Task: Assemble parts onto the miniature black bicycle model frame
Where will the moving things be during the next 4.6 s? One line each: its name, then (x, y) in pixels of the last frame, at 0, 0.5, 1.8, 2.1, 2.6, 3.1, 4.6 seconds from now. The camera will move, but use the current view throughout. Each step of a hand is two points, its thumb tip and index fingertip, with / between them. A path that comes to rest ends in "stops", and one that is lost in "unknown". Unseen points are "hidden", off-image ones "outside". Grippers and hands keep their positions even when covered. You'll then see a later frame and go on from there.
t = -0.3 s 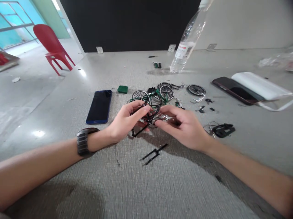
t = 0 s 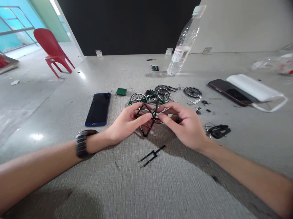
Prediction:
left hand: (155, 115)/(154, 111) (160, 124)/(155, 117) (160, 134)/(153, 116) (158, 130)/(155, 115) (157, 124)/(155, 119) (157, 126)/(157, 121) (153, 116)/(151, 112)
right hand: (157, 114)/(156, 111) (161, 111)/(163, 106) (155, 120)/(154, 115) (160, 115)/(162, 115) (169, 109)/(167, 108) (161, 119)/(159, 117) (175, 99)/(171, 102)

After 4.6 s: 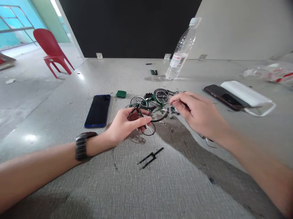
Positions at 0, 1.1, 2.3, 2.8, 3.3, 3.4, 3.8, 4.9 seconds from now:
black miniature bicycle frame: (146, 116) (154, 129) (149, 127) (147, 123) (145, 125) (144, 124) (144, 125) (141, 122)
left hand: (153, 118)/(150, 115) (161, 138)/(157, 131) (158, 133)/(157, 126) (155, 125)/(152, 120) (153, 128)/(149, 124) (152, 127)/(148, 125) (152, 127)/(150, 126) (148, 123)/(146, 122)
right hand: (173, 103)/(169, 105) (170, 93)/(163, 95) (201, 105)/(194, 105) (200, 106)/(191, 106) (198, 107)/(189, 105) (196, 106)/(188, 105) (196, 107)/(188, 105) (202, 117)/(194, 114)

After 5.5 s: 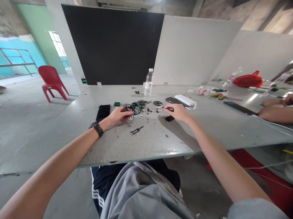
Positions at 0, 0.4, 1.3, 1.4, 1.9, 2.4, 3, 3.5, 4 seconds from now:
black miniature bicycle frame: (130, 113) (118, 117) (117, 126) stops
left hand: (133, 112)/(132, 113) (124, 117)/(123, 119) (119, 126)/(117, 127) stops
right hand: (165, 110)/(163, 110) (141, 105)/(138, 107) (148, 107)/(147, 108) (148, 109)/(147, 110) (149, 109)/(148, 109) (155, 104)/(150, 102) (153, 107)/(146, 104) (151, 105)/(148, 105) (152, 104)/(149, 105)

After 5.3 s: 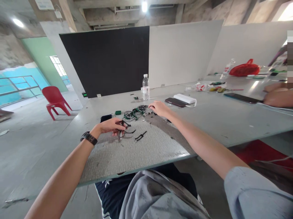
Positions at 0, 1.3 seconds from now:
black miniature bicycle frame: (124, 128) (128, 119)
left hand: (127, 129)/(125, 129) (130, 122)/(130, 120)
right hand: (150, 107)/(148, 109) (134, 116)/(130, 116)

